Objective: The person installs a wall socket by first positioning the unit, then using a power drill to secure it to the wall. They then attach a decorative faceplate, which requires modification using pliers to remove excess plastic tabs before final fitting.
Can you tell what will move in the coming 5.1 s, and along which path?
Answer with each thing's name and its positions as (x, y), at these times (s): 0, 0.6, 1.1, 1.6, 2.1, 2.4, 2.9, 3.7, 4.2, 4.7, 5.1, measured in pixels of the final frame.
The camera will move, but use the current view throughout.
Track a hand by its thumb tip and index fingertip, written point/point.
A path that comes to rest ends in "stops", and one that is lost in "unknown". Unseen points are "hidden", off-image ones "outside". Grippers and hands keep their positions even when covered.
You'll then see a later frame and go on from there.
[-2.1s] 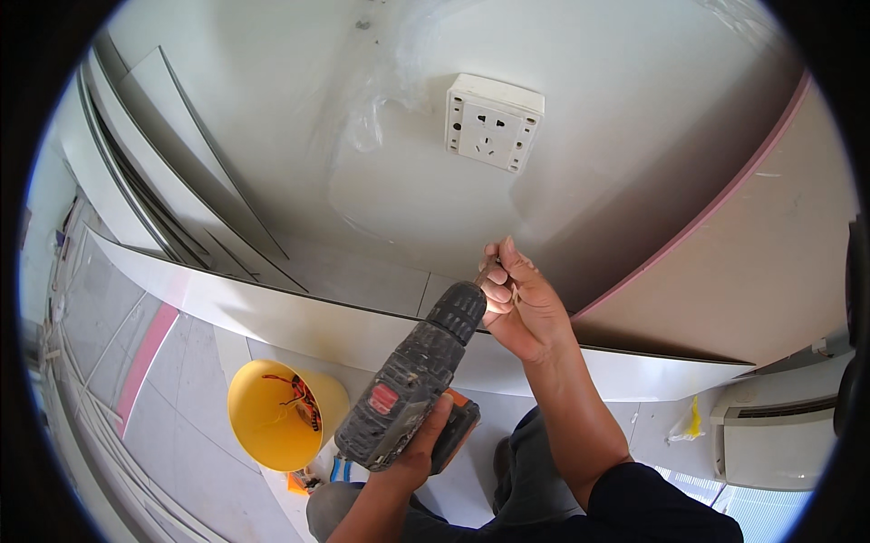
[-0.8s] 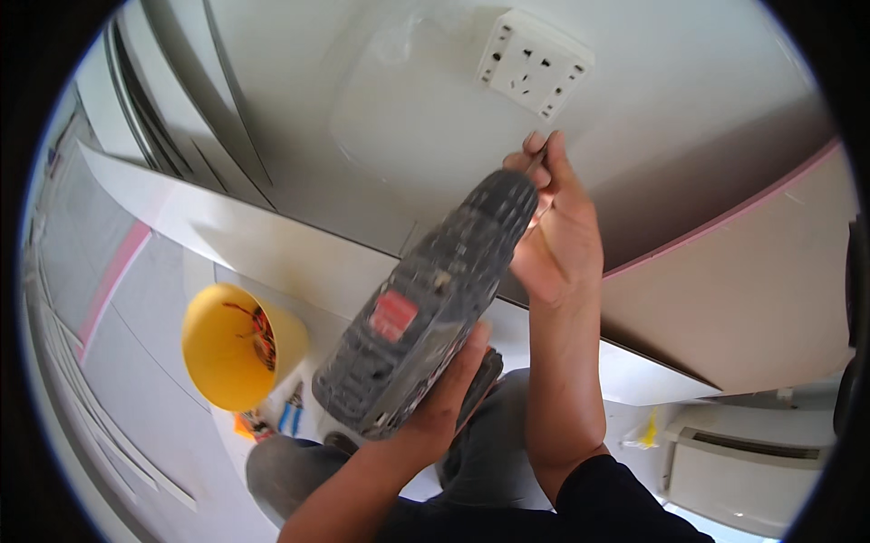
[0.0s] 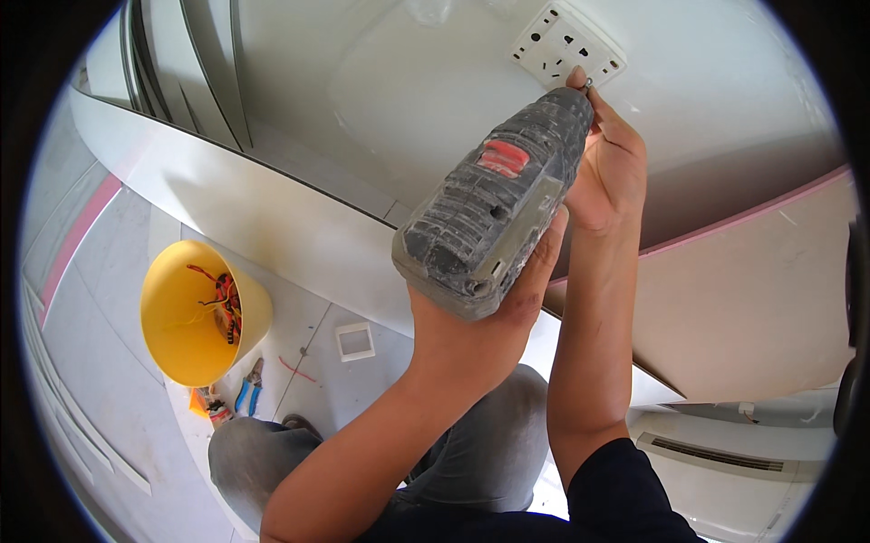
gray cordless power drill: (496, 204) (515, 199) (528, 202) (534, 201) (529, 202) (523, 204) (517, 207) (510, 205) (504, 200) (406, 182) (432, 149)
left hand: (560, 226)/(545, 211) (576, 233)/(558, 207) (592, 225)/(572, 207) (597, 224)/(577, 209) (593, 221)/(578, 215) (582, 218)/(561, 220) (573, 216)/(559, 229) (563, 216)/(550, 228) (549, 212)/(539, 219) (465, 191)/(457, 205) (491, 163)/(474, 165)
right hand: (589, 91)/(568, 72) (594, 92)/(571, 74) (600, 97)/(565, 83) (624, 93)/(561, 111) (627, 81)/(555, 102) (625, 82)/(564, 113) (625, 85)/(570, 122) (618, 93)/(571, 136) (609, 91)/(568, 121) (606, 101)/(525, 106) (609, 100)/(517, 97)

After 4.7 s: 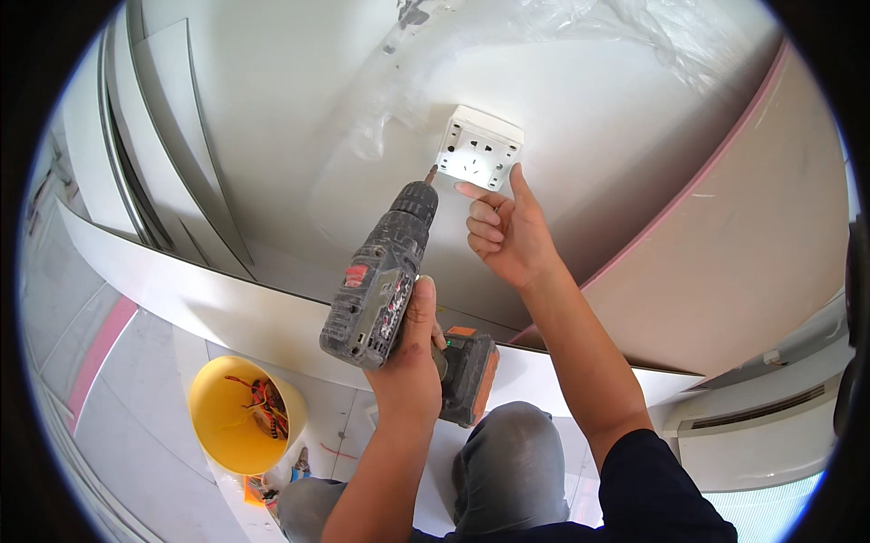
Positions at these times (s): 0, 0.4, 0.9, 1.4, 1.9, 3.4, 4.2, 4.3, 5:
gray cordless power drill: (386, 285) (399, 257) (404, 256) (407, 251) (446, 263) hidden outside outside (271, 524)
left hand: (425, 281)/(424, 291) (438, 256)/(428, 259) (438, 252)/(431, 257) (441, 252)/(432, 254) (485, 267)/(469, 262) (118, 520)/(118, 505) outside (255, 537)/(244, 534) (289, 531)/(268, 535)
right hand: (521, 163)/(460, 191) (522, 160)/(452, 186) (525, 161)/(453, 186) (524, 164)/(462, 187) (508, 176)/(500, 202) (471, 177)/(449, 190) (487, 161)/(438, 164) (498, 162)/(463, 158) (388, 424)/(382, 424)

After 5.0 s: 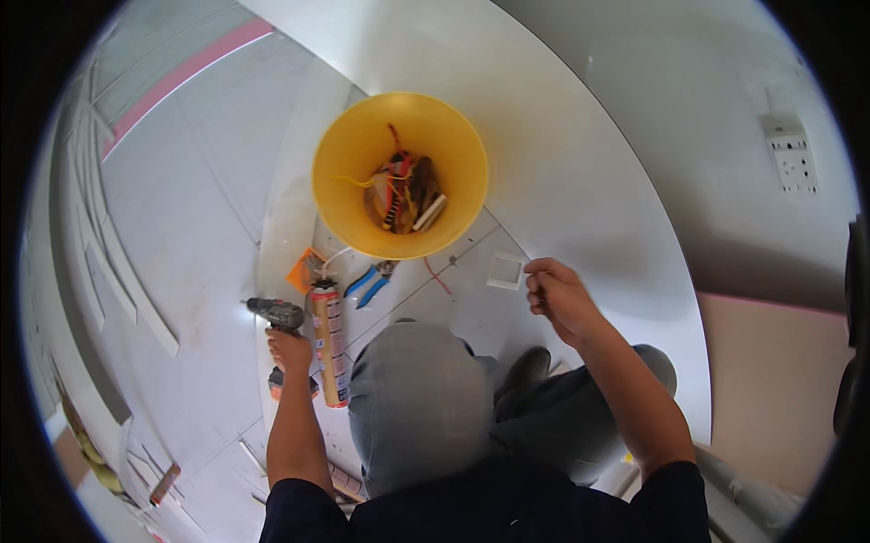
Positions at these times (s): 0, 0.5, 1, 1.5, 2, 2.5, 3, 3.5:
white square socket faceplate: (506, 271) (503, 272) (589, 214) (764, 152) (754, 143) (758, 149) stops
left hand: (295, 334)/(268, 328) (257, 346)/(231, 337) (593, 243)/(606, 210) (782, 134)/(761, 125) (770, 122)/(751, 106) (775, 129)/(750, 113) (774, 129)/(746, 120) (776, 133)/(750, 121)
right hand: (534, 277)/(524, 274) (509, 279)/(520, 281) (548, 205)/(538, 206) (759, 186)/(742, 178) (749, 175)/(731, 177) (753, 178)/(732, 179) (763, 179)/(740, 183) (768, 178)/(736, 173)

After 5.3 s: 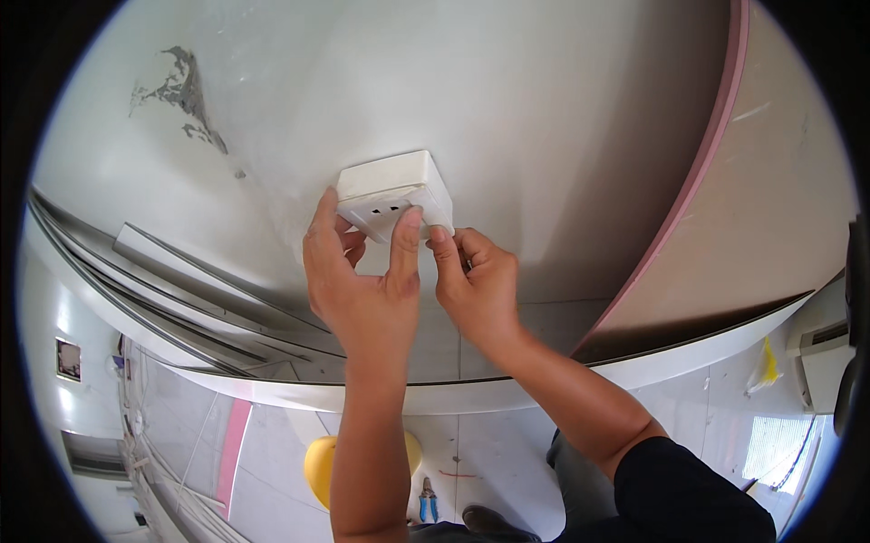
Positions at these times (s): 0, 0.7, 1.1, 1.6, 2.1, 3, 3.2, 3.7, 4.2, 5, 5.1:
white square socket faceplate: (394, 216) (340, 273) (336, 296) (346, 287) (348, 283) (391, 220) (392, 219) (410, 216) (416, 212) (416, 218) (413, 221)
left hand: (429, 215)/(338, 190) (345, 271)/(295, 234) (281, 319)/(332, 240) (287, 301)/(338, 237) (296, 292)/(340, 237) (445, 209)/(336, 204) (448, 206)/(340, 203) (371, 210)/(351, 207) (420, 217)/(302, 194) (435, 195)/(389, 176) (429, 195)/(388, 175)
right hand: (432, 233)/(444, 265) (392, 313)/(397, 277) (376, 342)/(373, 308) (379, 340)/(373, 309) (387, 330)/(361, 308) (445, 248)/(457, 246) (446, 245)/(458, 245) (451, 229)/(459, 239) (454, 223)/(461, 238) (445, 231)/(442, 242) (444, 233)/(441, 243)

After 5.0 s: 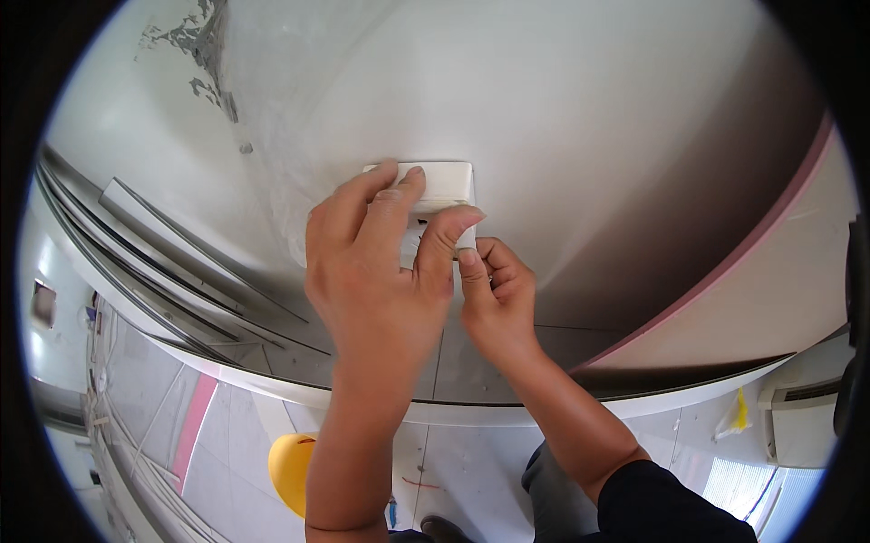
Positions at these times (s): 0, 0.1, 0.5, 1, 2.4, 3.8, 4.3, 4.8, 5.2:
white square socket faceplate: (430, 232) (426, 234) (424, 229) (427, 227) (450, 215) (437, 215) (429, 209) (436, 217) (434, 221)
left hand: (459, 213)/(412, 183) (452, 212)/(412, 182) (450, 222)/(411, 179) (454, 237)/(410, 187) (394, 207)/(391, 175) (392, 205)/(382, 176) (387, 190)/(378, 169) (390, 208)/(381, 175) (389, 206)/(378, 190)
right hand: (455, 248)/(450, 259) (454, 250)/(448, 260) (456, 249)/(447, 259) (456, 254)/(446, 264) (482, 235)/(465, 256) (484, 234)/(463, 256) (481, 228)/(460, 250) (481, 233)/(460, 256) (479, 236)/(469, 260)

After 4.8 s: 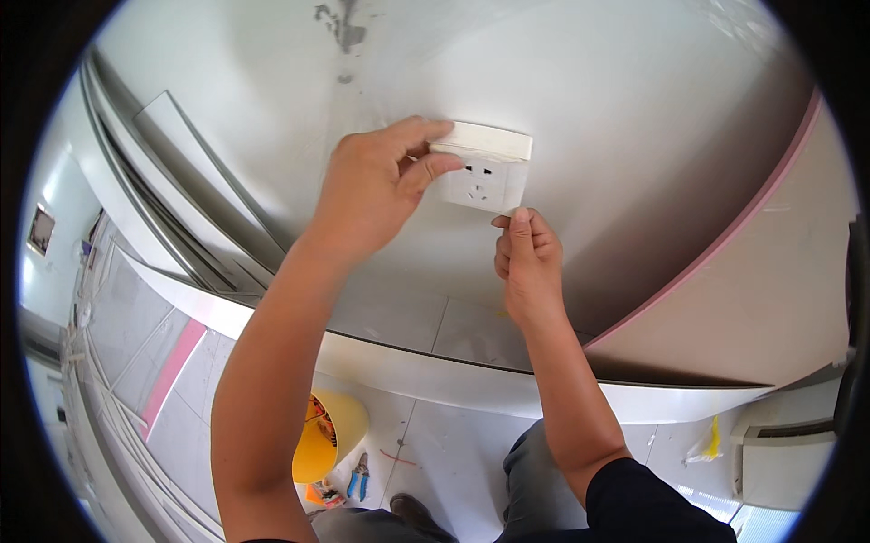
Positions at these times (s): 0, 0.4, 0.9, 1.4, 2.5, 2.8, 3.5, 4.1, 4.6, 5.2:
white square socket faceplate: (480, 182) (478, 185) (493, 194) (509, 189) (498, 188) (493, 193) (489, 185) stops
left hand: (444, 164)/(440, 135) (445, 161)/(433, 148) (464, 164)/(455, 173) (482, 164)/(462, 179) (474, 163)/(468, 169) (470, 158)/(464, 169) (458, 168)/(457, 146) (455, 165)/(449, 147) (451, 167)/(440, 153) (452, 162)/(437, 151)
right hand: (516, 205)/(491, 224) (514, 207)/(498, 229) (518, 184)/(545, 221) (535, 177)/(563, 216) (504, 172)/(563, 226) (501, 179)/(565, 231) (498, 168)/(562, 224) (522, 171)/(556, 173) (512, 167)/(536, 168) (521, 171)/(539, 170)

